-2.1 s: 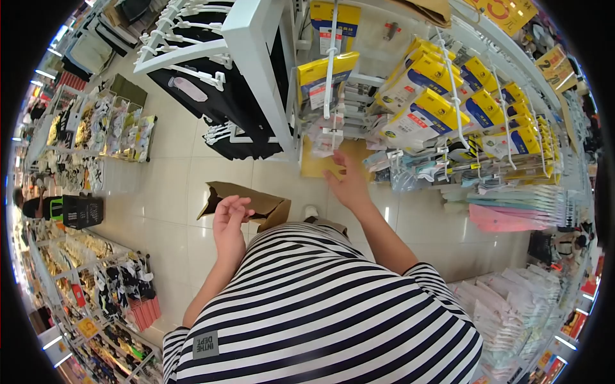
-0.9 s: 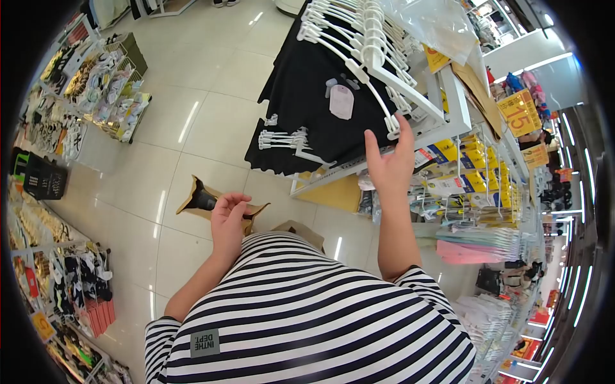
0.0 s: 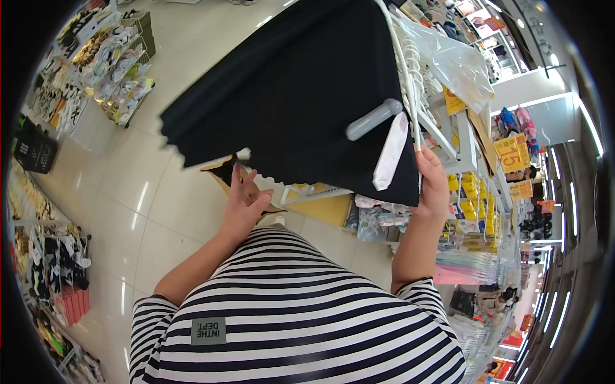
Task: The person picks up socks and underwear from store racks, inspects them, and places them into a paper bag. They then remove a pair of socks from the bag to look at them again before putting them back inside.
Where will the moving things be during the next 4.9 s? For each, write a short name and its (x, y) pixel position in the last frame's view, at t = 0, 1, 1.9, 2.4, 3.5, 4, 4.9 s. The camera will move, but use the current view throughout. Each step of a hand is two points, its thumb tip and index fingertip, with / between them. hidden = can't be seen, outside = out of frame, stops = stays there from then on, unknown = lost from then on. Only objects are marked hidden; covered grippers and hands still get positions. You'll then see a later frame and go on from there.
brown paper bag: (223, 176) (212, 188) (214, 179) (211, 183) (227, 122) (199, 188) (172, 305)
black shorts on white hanger: (307, 110) (303, 171) (350, 130) (345, 136) stops
left hand: (267, 194)/(253, 167) (259, 193)/(261, 187) (235, 189)/(237, 189) (200, 169)/(208, 172) (204, 132)/(202, 129) (196, 165)/(196, 160) (164, 284)/(165, 277)
right hand: (418, 152)/(409, 147) (389, 167)/(390, 166) (395, 143)/(422, 138) (303, 239)/(309, 241) (249, 261)/(245, 265) (159, 276)/(160, 278) outside

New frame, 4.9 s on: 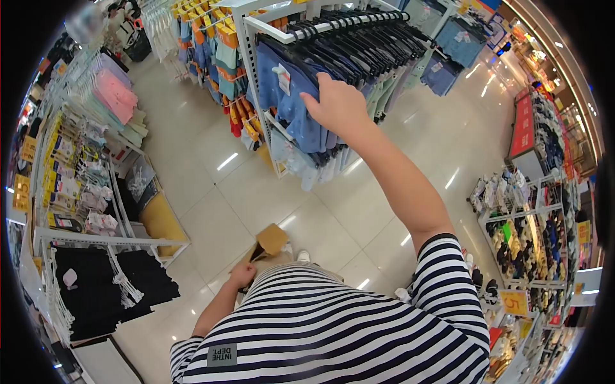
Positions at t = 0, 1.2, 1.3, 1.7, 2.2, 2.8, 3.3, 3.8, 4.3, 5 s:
brown paper bag: (266, 245) (210, 182) (199, 169) (173, 161) (190, 155) (189, 183) (188, 167) (218, 183) (226, 173) (258, 167)
blue patterned boxers on hanger: (293, 101) (279, 107) (279, 96) (269, 93) (280, 108) (266, 97) (247, 195) (276, 127) (283, 87) (297, 103)
left hand: (255, 268)/(252, 271) (185, 186)/(194, 186) (174, 178)/(189, 168) (219, 117)/(216, 95) (245, 135)/(258, 137) (254, 152)/(250, 138) (237, 143)/(245, 133) (271, 175)/(271, 184) (268, 165)/(270, 151) (303, 170)/(303, 148)
right hand: (311, 95)/(324, 81) (323, 96)/(317, 87) (322, 88)/(317, 81) (310, 82)/(307, 76) (316, 95)/(316, 90) (316, 89)/(317, 87) (295, 187)/(289, 174) (336, 83)/(337, 89) (306, 71)/(308, 60) (344, 146)/(354, 127)

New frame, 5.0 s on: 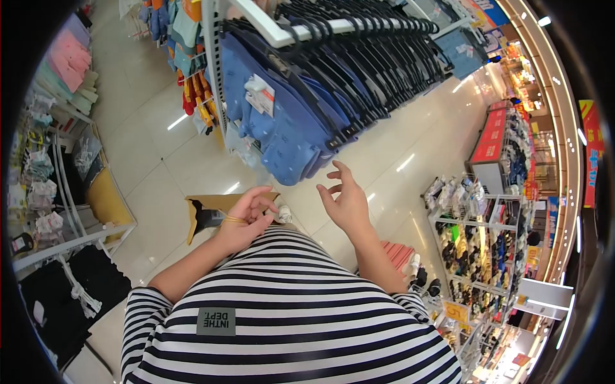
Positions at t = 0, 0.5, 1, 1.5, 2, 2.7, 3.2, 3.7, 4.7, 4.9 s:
brown paper bag: (213, 211) (264, 211) (185, 263) (174, 256) (249, 256) (327, 281) (347, 247) (301, 266) (183, 303) (179, 289)
light blue boxers on hanger: (242, 146) (242, 146) (244, 153) (248, 174) (322, 230) (368, 239) (285, 256) (281, 254) (193, 242) (174, 233)
left hand: (269, 219)/(270, 187) (281, 220)/(277, 199) (214, 256)/(209, 242) (206, 246)/(202, 235) (294, 244)/(279, 233) (344, 252)/(341, 245) (283, 304)/(279, 267) (239, 354)/(221, 296) (201, 258)/(198, 251) (204, 240)/(198, 237)
right hand: (321, 188)/(338, 163) (305, 199)/(301, 187) (264, 169)/(269, 161) (273, 182)/(275, 180) (356, 224)/(345, 221) (384, 293)/(373, 268) (347, 253)/(341, 224) (353, 232)/(339, 234) (256, 274)/(248, 253) (231, 261)/(220, 243)

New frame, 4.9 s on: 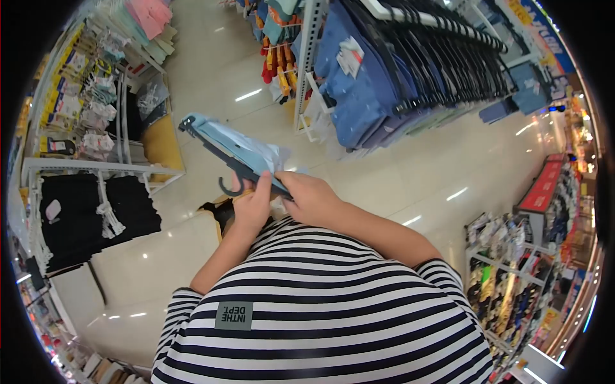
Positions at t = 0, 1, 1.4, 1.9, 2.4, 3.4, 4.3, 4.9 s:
brown paper bag: (221, 213) (198, 163) (209, 159) (261, 162) (314, 204) (380, 158) (390, 192) (381, 220)
light blue boxers on hanger: (240, 154) (323, 133) (320, 132) hidden hidden hidden hidden hidden
left hand: (265, 172)/(260, 169) (234, 148)/(230, 138) (241, 147)/(241, 140) (262, 166)/(261, 168) (296, 213)/(291, 207) (360, 167)/(361, 166) (394, 211)/(387, 214) (393, 231)/(387, 235)
right hand: (284, 201)/(280, 180) (340, 141)/(349, 137) (338, 151)/(346, 147) (370, 234)/(371, 235) (367, 280)/(364, 282) (426, 238)/(423, 240) (433, 121)/(427, 123) (442, 118)/(437, 114)

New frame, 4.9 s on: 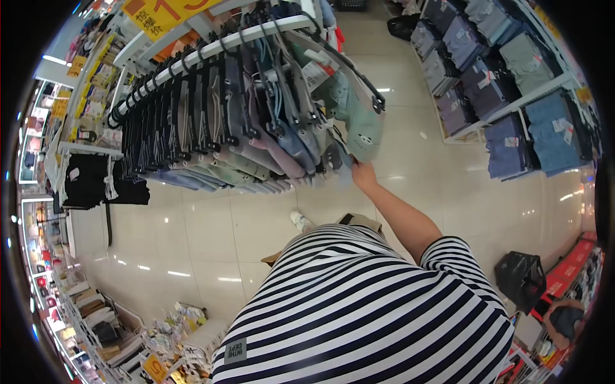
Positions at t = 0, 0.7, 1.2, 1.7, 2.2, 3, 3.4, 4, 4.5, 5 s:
brown paper bag: (272, 258) (299, 208) hidden hidden hidden hidden hidden hidden hidden (355, 231)
second light blue boxers on hanger: (341, 158) (392, 228) (401, 231) (446, 220) (480, 205) (428, 236) (434, 244) (460, 250) (438, 247) (406, 220)
left hand: (277, 273)/(276, 275) (305, 236)/(292, 212) (354, 232)/(350, 225) (372, 229)/(374, 231) (411, 244)/(411, 216) (350, 259)/(350, 256) (320, 247)/(320, 246) (334, 248)/(336, 244) (369, 245)/(367, 233) (360, 244)/(352, 232)
right hand: (355, 163)/(352, 157) (426, 223)/(425, 225) (453, 207)/(447, 213) (495, 214)/(487, 216) (410, 251)/(421, 235) (404, 243)/(399, 218) (435, 235)/(429, 222) (472, 204)/(477, 197) (422, 223)/(416, 220) (391, 208)/(385, 201)

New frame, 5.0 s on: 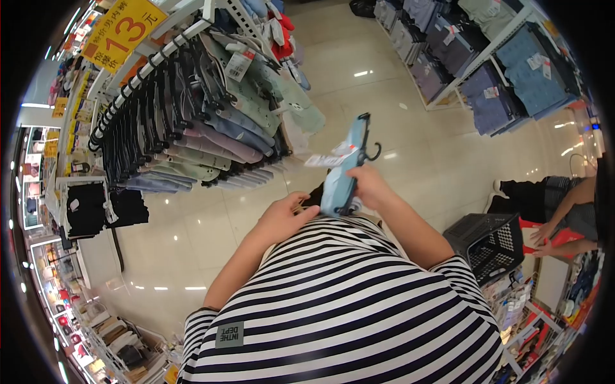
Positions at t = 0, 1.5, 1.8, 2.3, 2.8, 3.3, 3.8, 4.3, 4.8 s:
brown paper bag: (309, 200) (277, 195) (283, 195) (293, 213) (256, 228) (211, 242) (217, 235) (267, 227) (269, 217)
second light blue boxers on hanger: (343, 173) (286, 115) (291, 122) (298, 134) hidden hidden hidden hidden hidden
white boxers with beige waistband on hanger: hidden hidden hidden hidden (289, 144) (288, 154) (288, 163) (319, 226) (324, 201)
left hand: (315, 212)/(308, 202) (252, 216)/(256, 221) (264, 215)/(266, 220) (284, 224)/(285, 230) (250, 239)/(255, 244) (210, 253)/(218, 257) (220, 247)/(225, 251) (267, 238)/(250, 204) (300, 228)/(300, 220)
right hand: (347, 171)/(342, 166) (285, 124)/(290, 120) (295, 142)/(307, 147) (374, 216)/(377, 219) (282, 149)/(284, 142) (276, 143)/(283, 132) (296, 165)/(303, 164) (362, 232)/(363, 225) (399, 221)/(394, 199)

